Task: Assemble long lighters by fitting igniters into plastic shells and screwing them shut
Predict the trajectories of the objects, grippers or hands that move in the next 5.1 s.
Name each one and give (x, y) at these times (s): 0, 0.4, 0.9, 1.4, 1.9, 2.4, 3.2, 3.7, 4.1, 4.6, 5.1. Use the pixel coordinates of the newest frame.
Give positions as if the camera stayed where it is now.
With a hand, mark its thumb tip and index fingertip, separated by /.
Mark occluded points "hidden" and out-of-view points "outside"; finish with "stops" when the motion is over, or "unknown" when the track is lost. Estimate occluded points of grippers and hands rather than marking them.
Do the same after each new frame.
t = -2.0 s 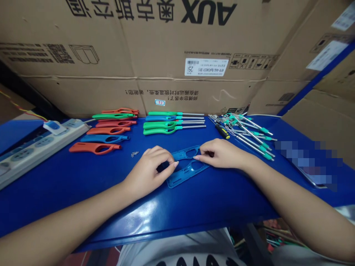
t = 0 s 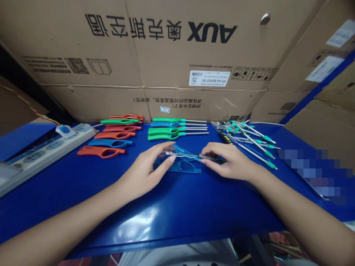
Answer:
metal igniter tube with green collar and wires: (206, 157) (205, 159) (204, 168) (203, 169) (201, 168) stops
left hand: (176, 159)/(176, 145) (176, 157)/(179, 156) (179, 164)/(179, 163) (177, 166)/(179, 165) (177, 166)/(179, 165) (176, 167)/(179, 165) (175, 174)/(178, 163) (174, 173)/(177, 164) (176, 175)/(178, 165) (177, 175)/(179, 165) (177, 176)/(180, 168)
right hand: (202, 162)/(202, 159) (202, 164)/(200, 163) (205, 172)/(203, 171) (203, 170)/(204, 173) (200, 170)/(203, 171) (199, 169)/(202, 171) (198, 170)/(201, 172) (198, 170)/(202, 173) (200, 171)/(205, 174) (200, 169)/(207, 173) (199, 170)/(197, 167)

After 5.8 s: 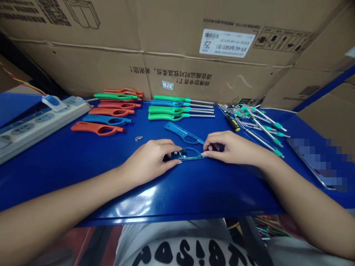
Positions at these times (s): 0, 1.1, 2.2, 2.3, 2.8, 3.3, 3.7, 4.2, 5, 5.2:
left hand: (180, 161)/(184, 151) (178, 156)/(187, 152) (181, 149)/(183, 150) (180, 149)/(183, 150) (179, 149)/(181, 151) (179, 153)/(181, 155) (179, 152)/(180, 153) (179, 152)/(180, 154) (176, 154)/(181, 156) (176, 156)/(181, 157)
right hand: (204, 155)/(206, 154) (198, 161)/(195, 158) (201, 160)/(199, 157) (201, 159)/(200, 157) (201, 159)/(199, 158) (200, 161)/(199, 156) (199, 161)/(199, 157) (197, 156)/(198, 159) (205, 162)/(201, 162) (204, 164)/(198, 162)

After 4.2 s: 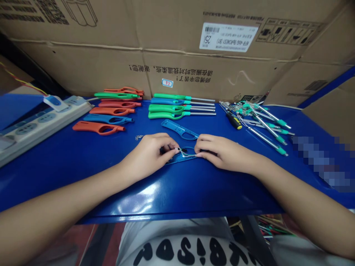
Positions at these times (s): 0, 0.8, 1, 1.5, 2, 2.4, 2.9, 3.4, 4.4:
blue lighter shell half (base): (180, 157) (182, 156) (181, 156) (182, 157) (184, 158) (185, 158) (188, 157) (188, 156) (189, 153)
metal igniter tube with green collar and wires: (200, 154) hidden hidden hidden hidden hidden hidden hidden (235, 149)
left hand: (179, 151)/(180, 152) (176, 153)/(181, 155) (176, 155)/(181, 156) (175, 166)/(178, 160) (179, 164)/(186, 151) (180, 164)/(188, 154) (177, 164)/(191, 161) (174, 164)/(189, 163) (173, 161)/(189, 158)
right hand: (198, 155)/(198, 158) (206, 161)/(202, 161) (204, 163)/(199, 161) (199, 161)/(201, 162) (194, 163)/(195, 156) (199, 164)/(197, 158) (200, 166)/(205, 166) (201, 164)/(197, 161) unknown

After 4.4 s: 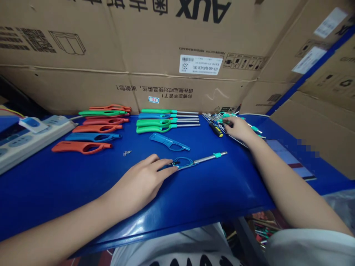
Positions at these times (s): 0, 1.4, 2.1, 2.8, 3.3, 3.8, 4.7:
small clear gas tank: hidden (229, 125) (172, 156) (204, 134) stops
small green plastic trigger: hidden hidden hidden hidden (224, 116) (201, 131) (190, 155)
left hand: (162, 174)/(178, 169) (169, 171)/(178, 160) (175, 162)/(180, 161) (172, 169)/(180, 162) (173, 172)/(181, 160) (173, 171)/(180, 159) (168, 173)/(173, 166)

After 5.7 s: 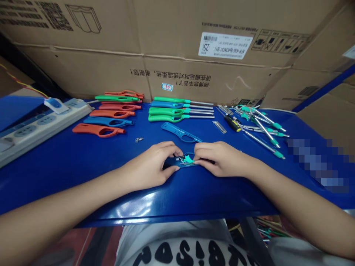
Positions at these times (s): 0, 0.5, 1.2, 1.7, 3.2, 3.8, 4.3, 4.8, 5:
blue lighter shell half (base): (181, 162) (182, 163) (187, 162) (190, 162) (189, 160) stops
metal igniter tube with green collar and wires: hidden hidden (219, 158) (212, 160) (208, 158) (223, 155) (208, 157) stops
left hand: (177, 166)/(183, 159) (178, 167)/(185, 160) (178, 166)/(193, 156) (178, 167)/(192, 159) (176, 164)/(190, 158) (175, 165)/(190, 158) (180, 167)/(188, 165) (180, 167)/(192, 164) (180, 167)/(191, 163)
right hand: (197, 162)/(198, 166) (197, 163)/(198, 166) (211, 159)/(206, 156) (217, 159)/(215, 164) (217, 163)/(217, 168) (203, 164)/(213, 158) (203, 164)/(202, 163) stops

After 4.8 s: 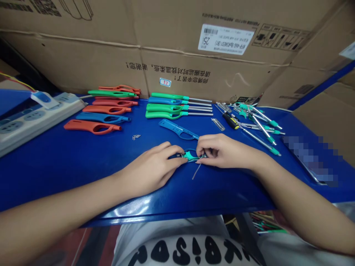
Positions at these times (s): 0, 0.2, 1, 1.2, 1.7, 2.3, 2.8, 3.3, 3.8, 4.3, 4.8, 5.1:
metal igniter tube with green collar and wires: (205, 155) (205, 155) (223, 153) (223, 153) (223, 153) hidden hidden hidden hidden hidden hidden hidden
small clear gas tank: (217, 124) (217, 124) (216, 124) (210, 123) (173, 142) (177, 150) (173, 153) stops
left hand: (179, 164)/(190, 161) (179, 164)/(190, 161) (180, 162)/(189, 157) (183, 156)/(187, 144) (184, 148)/(185, 144) (184, 155)/(182, 155) (181, 157)/(183, 154) (182, 156)/(184, 154) (183, 157)/(184, 156) (184, 158)/(185, 157) stops
right hand: (198, 162)/(201, 160) (200, 163)/(202, 160) (217, 126)/(220, 127) (211, 126)/(213, 128) (187, 162)/(184, 155) (190, 158)/(193, 158) (190, 156)/(188, 156) (189, 156)/(188, 157) (189, 154)/(188, 155) (189, 155)/(189, 156) stops

